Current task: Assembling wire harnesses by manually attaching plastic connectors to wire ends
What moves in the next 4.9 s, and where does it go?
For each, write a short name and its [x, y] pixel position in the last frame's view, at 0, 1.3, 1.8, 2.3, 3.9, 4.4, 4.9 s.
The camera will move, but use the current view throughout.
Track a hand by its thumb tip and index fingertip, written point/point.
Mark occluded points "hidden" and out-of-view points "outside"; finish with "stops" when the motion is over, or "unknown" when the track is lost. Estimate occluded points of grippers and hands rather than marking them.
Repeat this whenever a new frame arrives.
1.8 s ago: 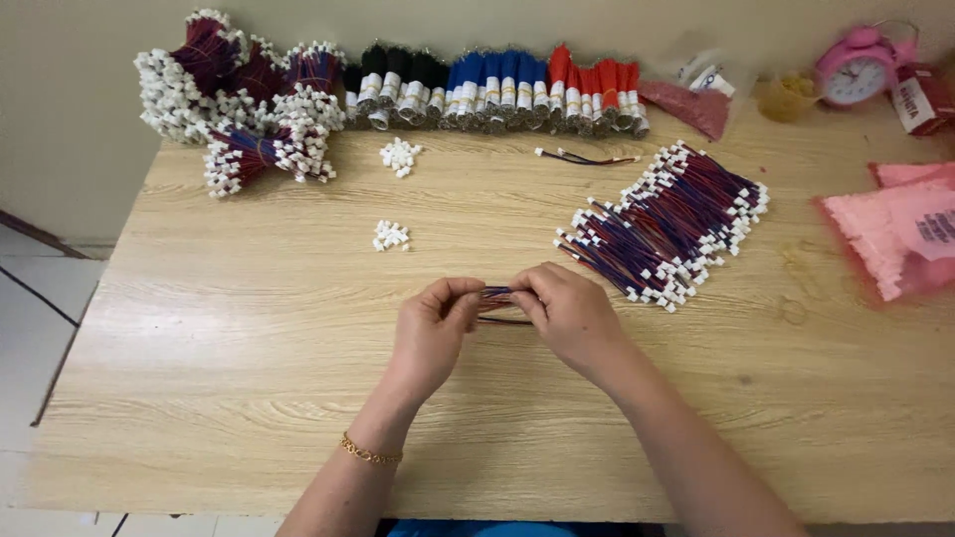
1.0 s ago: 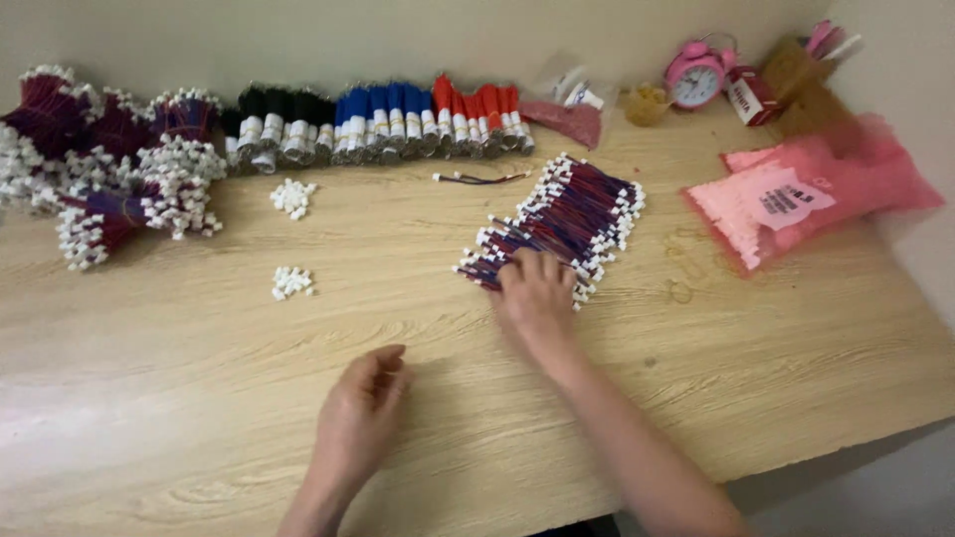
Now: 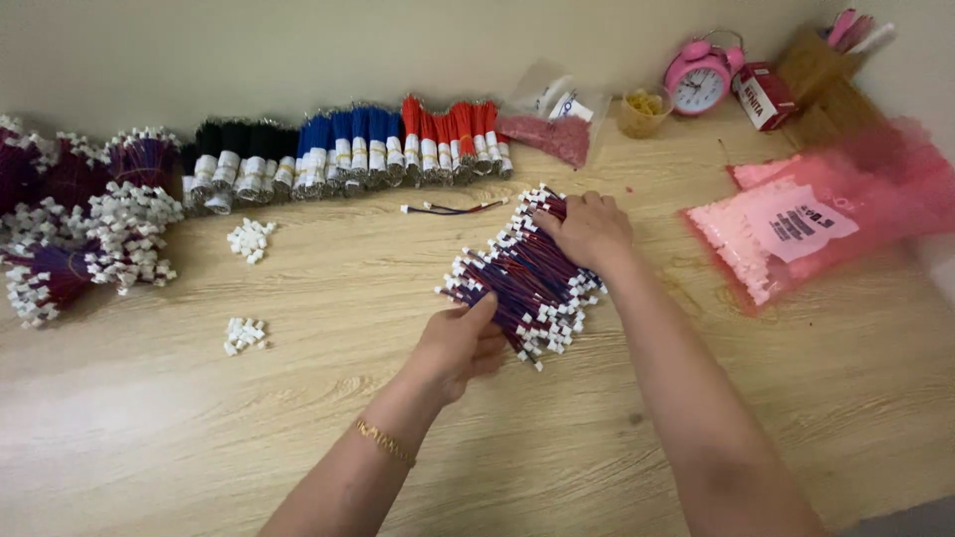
bundle of red and blue wire harnesses with white connectors: [528, 274] [428, 342] [413, 363] [396, 378] outside outside [356, 484]
left hand: [497, 297]/[488, 316] [460, 418]/[400, 310] [434, 403]/[388, 313] [411, 431]/[364, 320] unknown
right hand: [535, 211]/[569, 210] [424, 395]/[440, 292] [401, 408]/[411, 319] [397, 443]/[412, 301] [365, 519]/[330, 486] outside [690, 345]/[691, 339]

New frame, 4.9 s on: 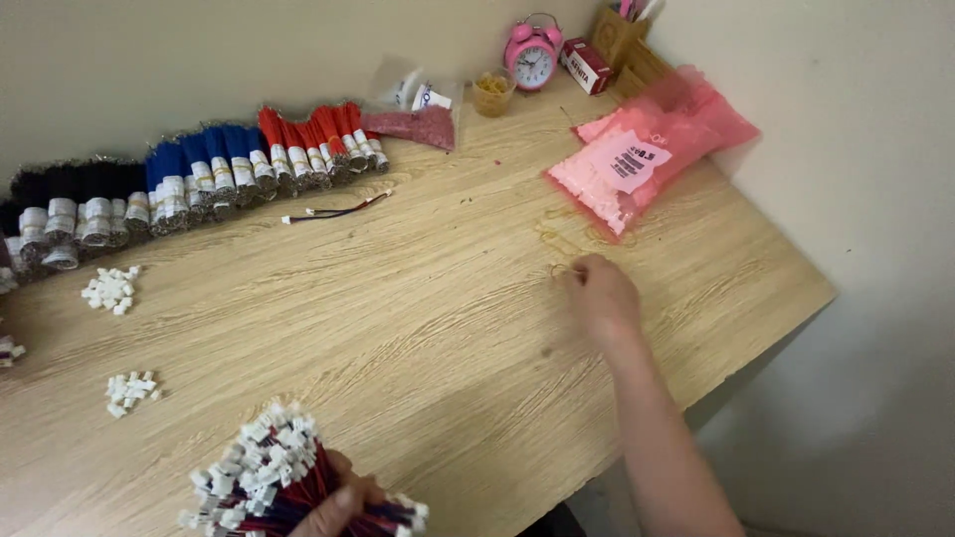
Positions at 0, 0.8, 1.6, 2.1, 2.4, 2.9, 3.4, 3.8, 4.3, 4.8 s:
bundle of red and blue wire harnesses with white connectors: [298, 492] [328, 425] [301, 460] [319, 445] [319, 444] [294, 474] [305, 493] [264, 425] [239, 428] [250, 443]
yellow rubber band: [563, 273] [563, 273] [552, 276] [512, 284] [353, 414] [378, 375] [336, 399] [302, 468] [294, 446] [247, 447]
left hand: [352, 487]/[349, 468] [371, 406]/[361, 356] [365, 430]/[358, 443] [371, 423]/[365, 415] [364, 424]/[351, 423] [344, 461]/[313, 466] [312, 449]/[322, 444] [272, 434]/[262, 427] [251, 433]/[252, 417] [274, 460]/[260, 441]
right hand: [572, 276]/[573, 272] [390, 381]/[398, 384] [552, 279]/[564, 282] [516, 289]/[515, 287] [364, 416]/[351, 401] [397, 380]/[381, 362] [391, 421]/[328, 387] [356, 510]/[285, 470] [317, 466]/[311, 449] [284, 445]/[249, 456]

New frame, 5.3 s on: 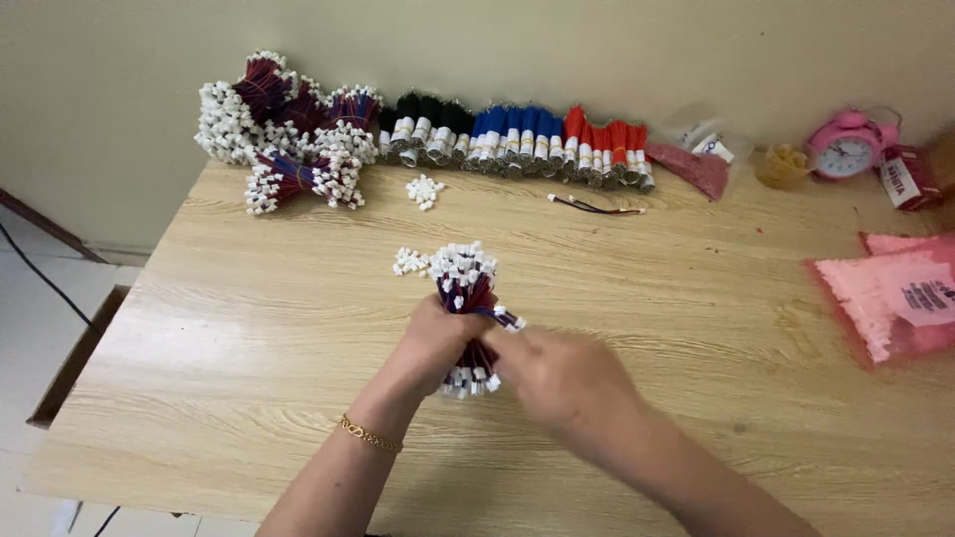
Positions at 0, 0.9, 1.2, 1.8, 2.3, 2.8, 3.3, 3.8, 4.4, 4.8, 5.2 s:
bundle of red and blue wire harnesses with white connectors: [469, 321] [478, 355] [476, 336] [461, 331] [453, 330] [439, 324] [450, 326] [460, 323] [484, 341] [469, 321] [466, 344]
yellow rubber band: [489, 337] [527, 309] [522, 312] [506, 317] [510, 321] [496, 333] [515, 343] [519, 333] [513, 323] [505, 338] [516, 352]
left hand: [501, 323]/[494, 318] [512, 341]/[504, 341] [500, 322]/[494, 322] [502, 336]/[499, 290] [491, 327]/[502, 324] [468, 323]/[481, 312] [477, 334]/[491, 319] [482, 327]/[478, 333] [511, 343]/[494, 356] [506, 311]/[500, 315] [493, 333]/[495, 304]
right hand: [504, 361]/[490, 339] [540, 307]/[527, 294] [533, 312]/[522, 292] [528, 304]/[529, 301] [538, 320]/[538, 303] [524, 342]/[527, 334] [537, 347]/[546, 355] [546, 332]/[548, 343] [526, 318]/[528, 326] [520, 342]/[532, 339] [532, 331]/[531, 317]

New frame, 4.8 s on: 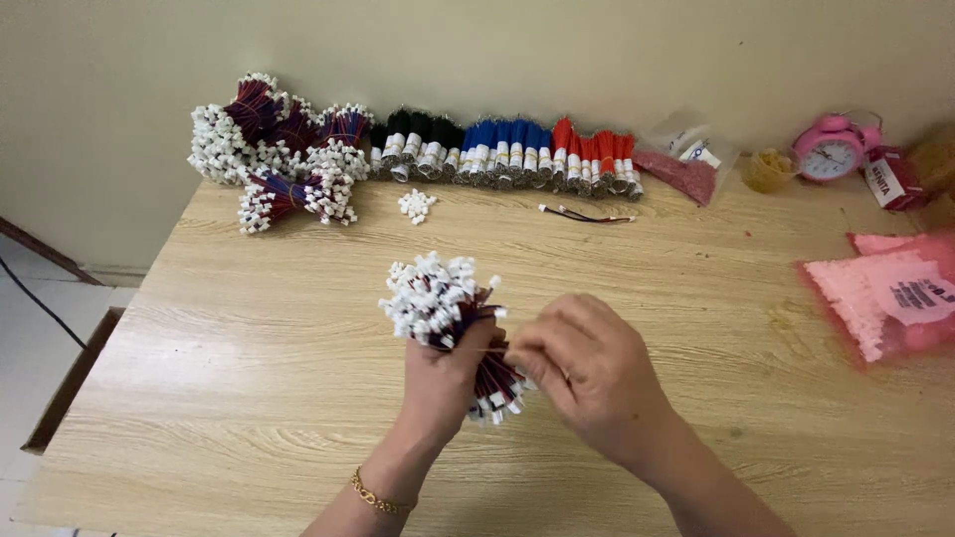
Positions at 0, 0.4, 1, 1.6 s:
bundle of red and blue wire harnesses with white connectors: [460, 334] [457, 357] [455, 359] [462, 364]
yellow rubber band: [492, 351] [505, 364] [510, 347] [503, 327]
left hand: [495, 323]/[490, 327] [483, 346]/[485, 316] [480, 366]/[484, 328] [482, 350]/[501, 336]
right hand: [507, 354]/[520, 351] [520, 343]/[518, 329] [523, 334]/[524, 347] [519, 326]/[517, 333]

